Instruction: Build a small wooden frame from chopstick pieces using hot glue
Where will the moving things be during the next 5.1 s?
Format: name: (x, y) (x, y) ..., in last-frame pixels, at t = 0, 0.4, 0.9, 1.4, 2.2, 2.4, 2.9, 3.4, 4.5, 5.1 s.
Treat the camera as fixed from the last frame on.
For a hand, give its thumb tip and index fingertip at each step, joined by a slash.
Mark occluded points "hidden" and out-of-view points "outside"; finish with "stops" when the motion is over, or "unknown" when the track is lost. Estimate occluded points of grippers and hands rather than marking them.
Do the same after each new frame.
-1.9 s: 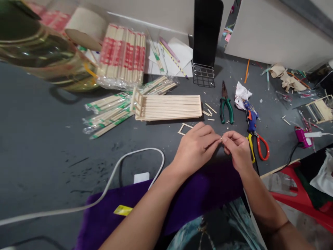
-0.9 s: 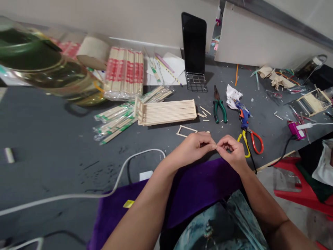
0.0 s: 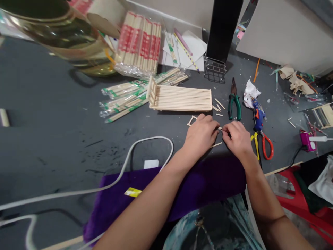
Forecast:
right hand: (225, 131)/(223, 133) (224, 130)/(223, 133) (223, 130)/(221, 127) stops

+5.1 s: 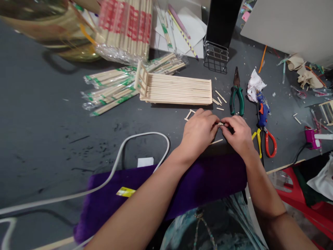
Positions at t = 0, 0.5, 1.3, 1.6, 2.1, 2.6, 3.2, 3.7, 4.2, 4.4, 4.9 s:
right hand: (222, 125)/(220, 124) (224, 125)/(221, 124) (224, 127)/(222, 129) (225, 128)/(225, 128) (221, 127)/(222, 129) (243, 128)/(241, 131) (242, 123)/(236, 123) (239, 122)/(234, 122) (226, 124)/(222, 125) stops

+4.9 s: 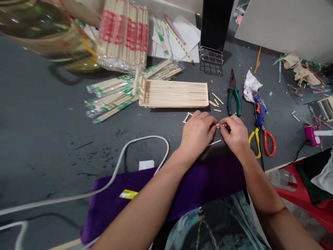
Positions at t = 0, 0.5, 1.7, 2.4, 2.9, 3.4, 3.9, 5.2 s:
left hand: (215, 125)/(215, 126) (215, 125)/(215, 126) (215, 125)/(216, 126) (214, 125)/(216, 125) (211, 120)/(214, 121) (212, 120)/(215, 122) (212, 122)/(215, 123) (222, 128)/(222, 129)
right hand: (221, 125)/(219, 127) (222, 126)/(219, 127) (222, 126)/(219, 127) (223, 128)/(222, 130) (219, 129)/(219, 133) (218, 129)/(219, 134) (227, 123)/(224, 125) (227, 129)/(225, 132)

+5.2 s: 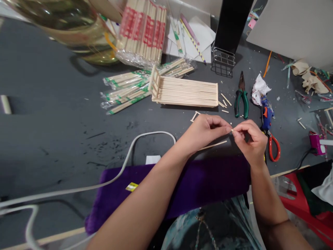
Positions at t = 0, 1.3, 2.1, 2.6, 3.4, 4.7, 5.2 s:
tiny wooden chopstick-piece assembly: (232, 130) (224, 125) stops
left hand: (230, 129)/(230, 130) (221, 125)/(223, 127) stops
right hand: (235, 130)/(233, 133) (228, 127)/(225, 131) (229, 126)/(226, 123) (228, 126)/(224, 126) (227, 127)/(224, 127) (226, 126)/(225, 128) (229, 128)/(227, 131)

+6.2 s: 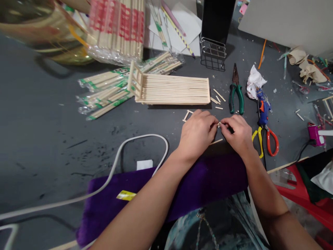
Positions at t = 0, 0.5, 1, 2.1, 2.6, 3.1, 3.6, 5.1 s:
right hand: (222, 123)/(220, 125) (222, 124)/(220, 125) (223, 122)/(220, 125) (223, 123)/(219, 125) (224, 126)/(223, 130) (220, 125)/(220, 124) (221, 123)/(218, 125) (230, 125)/(227, 128)

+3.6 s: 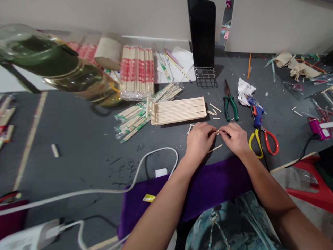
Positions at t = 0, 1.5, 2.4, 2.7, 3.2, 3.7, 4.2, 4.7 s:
left hand: (215, 132)/(217, 133) (213, 131)/(215, 132) (201, 118)/(201, 124) (202, 117)/(199, 104) (211, 122)/(215, 120) (209, 124)/(215, 122) (208, 124)/(214, 121) (212, 131)/(216, 131)
right hand: (220, 131)/(218, 132) (227, 131)/(226, 133) (233, 126)/(230, 127) (227, 127)/(223, 126) (225, 129)/(224, 130) (228, 127)/(224, 126) (227, 130)/(222, 130) (225, 133)/(224, 135)

